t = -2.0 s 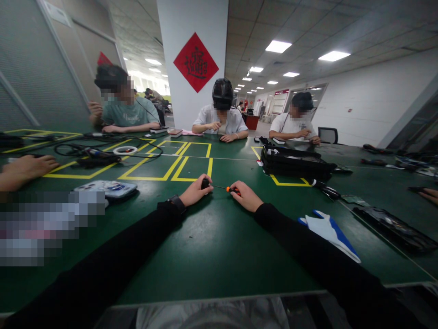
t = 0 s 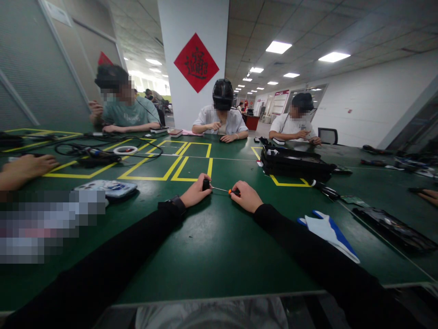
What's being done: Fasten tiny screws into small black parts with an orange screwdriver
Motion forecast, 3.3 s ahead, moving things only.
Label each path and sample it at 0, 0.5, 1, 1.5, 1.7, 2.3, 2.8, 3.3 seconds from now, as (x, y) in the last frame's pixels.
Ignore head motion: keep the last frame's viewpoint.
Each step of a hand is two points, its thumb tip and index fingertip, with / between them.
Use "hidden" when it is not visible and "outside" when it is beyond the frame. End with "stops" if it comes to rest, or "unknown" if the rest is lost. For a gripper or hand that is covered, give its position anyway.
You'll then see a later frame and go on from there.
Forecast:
small black part with white end: (206, 184) (207, 182) (218, 187) (223, 190) (226, 187) (283, 186) (286, 191) (286, 190)
left hand: (211, 190)/(211, 181) (211, 188)/(214, 178) (222, 194)/(218, 177) (227, 201)/(224, 177) (228, 199)/(223, 175) (212, 190)/(209, 186) stops
right hand: (232, 194)/(235, 193) (233, 194)/(237, 194) (222, 198)/(222, 183) (223, 195)/(224, 183) (227, 189)/(227, 181) (283, 191)/(278, 183) (288, 188)/(283, 183) (288, 192)/(287, 186)

